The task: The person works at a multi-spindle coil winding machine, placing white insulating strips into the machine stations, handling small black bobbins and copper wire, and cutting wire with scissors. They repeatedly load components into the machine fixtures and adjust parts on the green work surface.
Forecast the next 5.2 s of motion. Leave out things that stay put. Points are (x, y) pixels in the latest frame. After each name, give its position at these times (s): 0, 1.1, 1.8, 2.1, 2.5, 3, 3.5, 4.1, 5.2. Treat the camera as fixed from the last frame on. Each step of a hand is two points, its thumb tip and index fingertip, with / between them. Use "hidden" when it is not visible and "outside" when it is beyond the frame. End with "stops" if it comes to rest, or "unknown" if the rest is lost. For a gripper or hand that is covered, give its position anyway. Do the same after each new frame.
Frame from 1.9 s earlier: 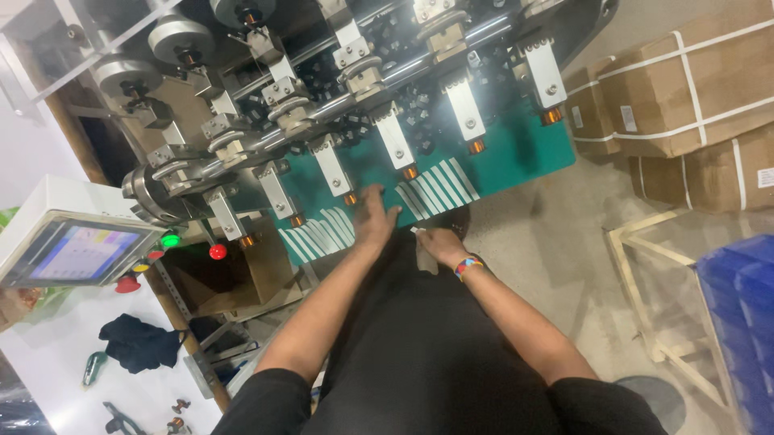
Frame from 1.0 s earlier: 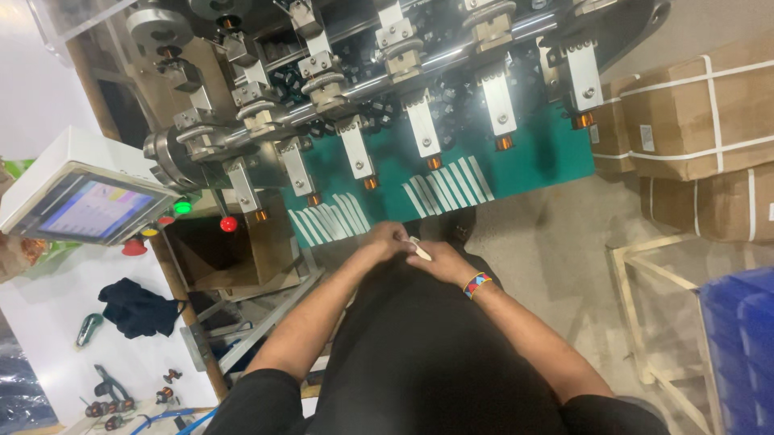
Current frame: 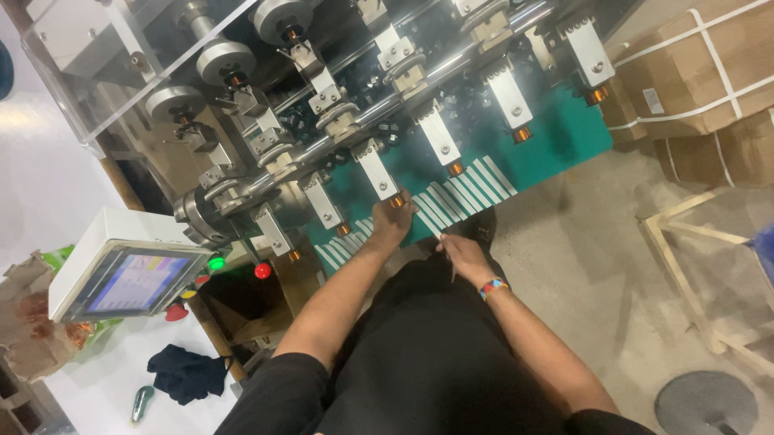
roll of masking tape: (451, 260) (431, 261) (427, 260) (436, 272) (423, 259) (430, 261) (417, 273) (442, 257) (321, 186)
left hand: (414, 197)/(413, 202) (419, 256)/(405, 234) (407, 242)/(392, 228) (396, 221)/(393, 219) (405, 247)/(388, 228) (388, 220)/(383, 211) (399, 245)/(389, 245) (384, 248)/(378, 242) (399, 279)/(407, 292)
right hand: (441, 235)/(437, 248) (417, 266)/(422, 262) (418, 262)/(423, 258) (428, 253)/(423, 266) (411, 258)/(416, 251) (416, 243)/(418, 258) (413, 269)/(412, 273) (423, 265)/(434, 262) (497, 82)/(500, 69)

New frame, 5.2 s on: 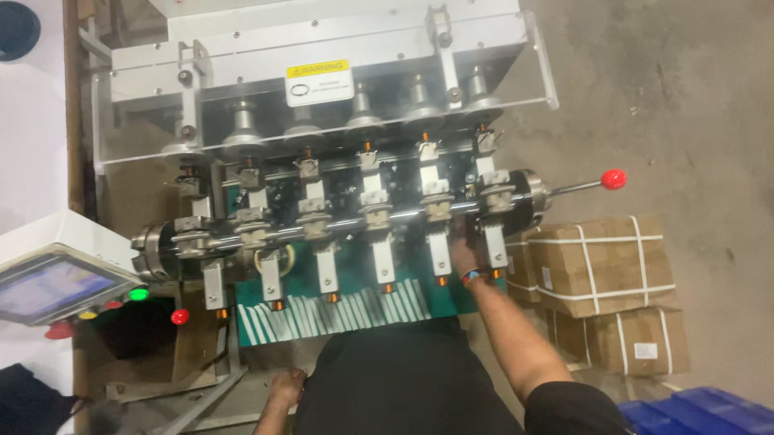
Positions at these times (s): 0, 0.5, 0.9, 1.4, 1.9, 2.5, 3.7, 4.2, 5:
black-handled scissors: hidden hidden (641, 314) (536, 178) (566, 182) (570, 206) (472, 206) (415, 221) (350, 212)
left hand: (308, 365)/(311, 380) (352, 356)/(347, 361) (428, 332)/(433, 327) (474, 161)/(458, 168) (484, 146)/(477, 143) (486, 157)/(474, 146) (377, 168)/(368, 174) (359, 166)/(352, 164) (312, 192)/(301, 199)
right hand: (443, 231)/(448, 222) (441, 261)/(444, 251) (653, 323)/(620, 306) (551, 187)/(529, 155) (582, 191)/(568, 161) (591, 223)/(565, 181) (489, 228)/(470, 184) (435, 234)/(417, 204) (366, 229)/(358, 189)

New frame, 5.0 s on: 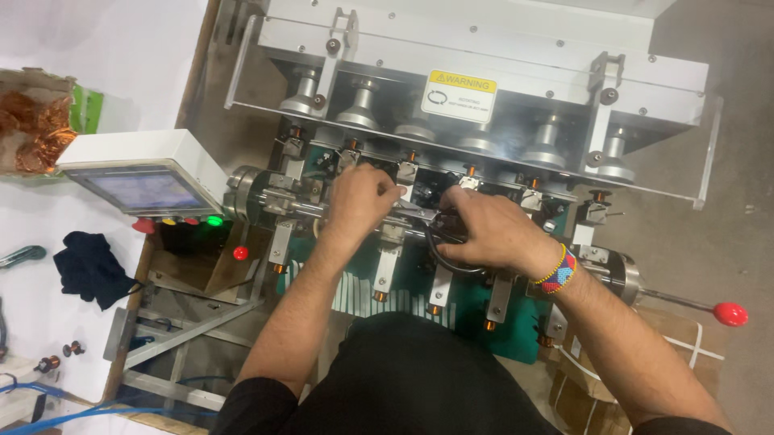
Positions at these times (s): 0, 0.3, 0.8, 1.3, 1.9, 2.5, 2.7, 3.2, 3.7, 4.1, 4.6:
black-handled scissors: (435, 226) (448, 249) (446, 248) (368, 226) (378, 248) (326, 251) (400, 337) hidden hidden hidden hidden
black bobbin with copper winding: (547, 342) (547, 342) (547, 342) (547, 342) (547, 342) (547, 342) (547, 342) (547, 342) (547, 342) (547, 342) (515, 381)
left hand: (403, 189)/(389, 190) (404, 176)/(398, 174) (394, 177)/(385, 178) (341, 155)/(336, 152) (341, 175)/(343, 175) (292, 158)/(285, 156) (312, 173)/(310, 170) (343, 177)/(333, 174) (558, 320)/(573, 312) (475, 315)/(466, 318) (479, 372)/(493, 353)
right hand: (444, 248)/(451, 207) (463, 269)/(464, 233) (458, 279)/(455, 231) (381, 241)/(384, 207) (388, 274)/(390, 231) (338, 267)/(335, 230) (411, 356)/(407, 331) (499, 284)/(508, 281) (467, 344)/(466, 327) (524, 353)/(522, 340) (510, 353)/(495, 372)

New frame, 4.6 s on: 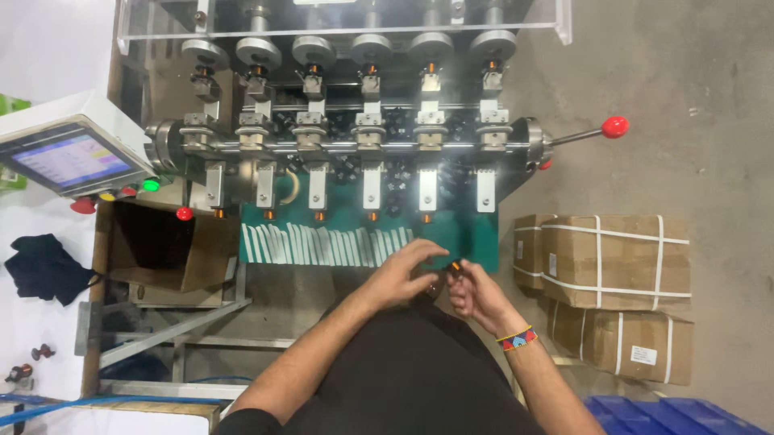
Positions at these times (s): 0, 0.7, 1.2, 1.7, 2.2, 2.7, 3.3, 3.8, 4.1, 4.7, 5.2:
black bobbin with copper winding: (456, 267) (309, 283) (331, 251) (350, 253) (353, 251) (301, 267) (278, 249) (275, 246) (274, 247) stops
white tape strip: hidden (408, 250) (408, 250) (401, 248) (380, 274) (341, 264) (306, 260) (305, 256) (303, 251) (309, 256) (306, 263)
left hand: (432, 279)/(441, 257) (333, 289)/(343, 273) (345, 262)/(351, 246) (359, 266)/(356, 248) (369, 265)/(371, 243) (323, 268)/(341, 262) (306, 255)/(316, 242) (299, 249)/(309, 240) (297, 248)/(307, 241) (298, 253)/(305, 243) (304, 253)/(311, 241)
right hand: (464, 262)/(454, 283) (346, 275)/(351, 276) (383, 275)/(389, 269) (401, 254)/(401, 250) (381, 269)/(385, 256) (340, 263)/(341, 256) (311, 260)/(315, 253) (312, 265)/(323, 255) (322, 269)/(350, 246) (325, 263)/(324, 261) (317, 271)/(321, 268)

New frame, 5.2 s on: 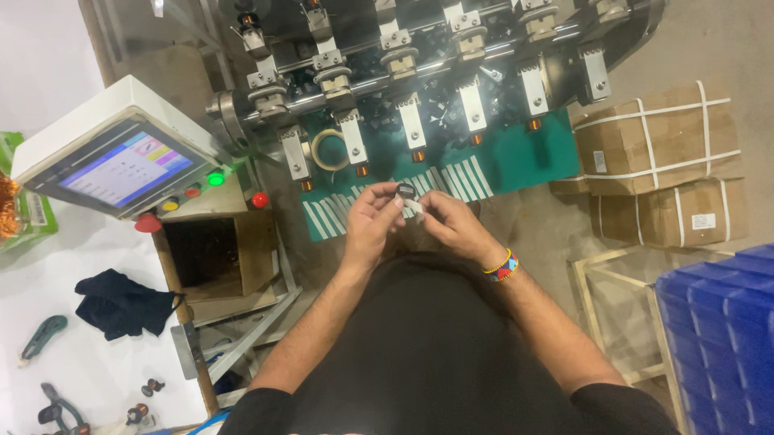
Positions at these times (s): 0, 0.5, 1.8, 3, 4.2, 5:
black bobbin with copper winding: (405, 195) (401, 186) (459, 190) (510, 181) (503, 181) (514, 164)
white tape strip: (410, 208) (407, 190) hidden hidden hidden hidden
left hand: (398, 202)/(397, 189) (396, 194)/(395, 185) (443, 193)/(450, 182) (519, 198)/(510, 156) (489, 201)/(475, 181) (481, 154)/(480, 169)
right hand: (422, 214)/(422, 210) (411, 226)/(413, 226) (475, 180)/(472, 175) (518, 175)/(518, 171) (507, 190)/(503, 182) (530, 143)/(517, 134)

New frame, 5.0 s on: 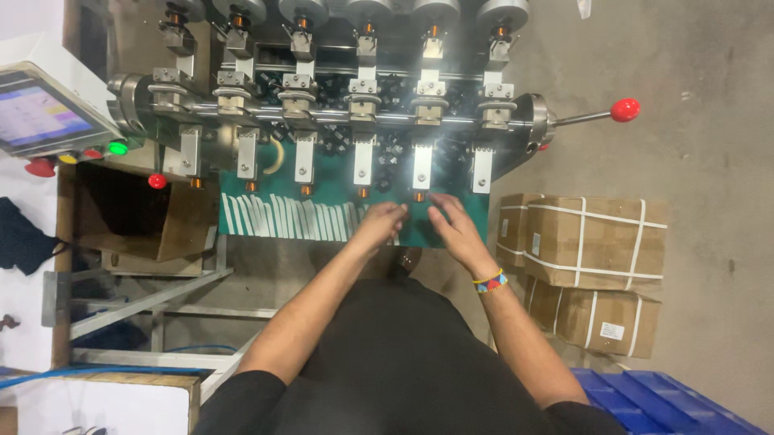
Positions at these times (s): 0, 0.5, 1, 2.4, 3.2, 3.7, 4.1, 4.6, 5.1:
black bobbin with copper winding: (420, 197) (357, 255) (293, 260) (337, 240) (279, 240) (296, 238) (353, 254) (446, 240) (429, 217)
white tape strip: (397, 227) (397, 227) (397, 227) (361, 239) (305, 250) (318, 235) hidden hidden hidden
left hand: (407, 205)/(406, 218) (346, 268)/(367, 243) (307, 269)/(323, 249) (345, 251)/(350, 231) (287, 241)/(306, 231) (306, 252)/(320, 221) (359, 261)/(365, 240) (369, 213)/(343, 197) (373, 243)/(374, 241)
right hand: (435, 212)/(432, 200) (379, 236)/(376, 265) (326, 242)/(330, 241) (353, 239)/(358, 220) (319, 261)/(324, 258) (329, 239)/(333, 222) (367, 249)/(370, 241) (442, 239)/(451, 227) (373, 194)/(362, 196)

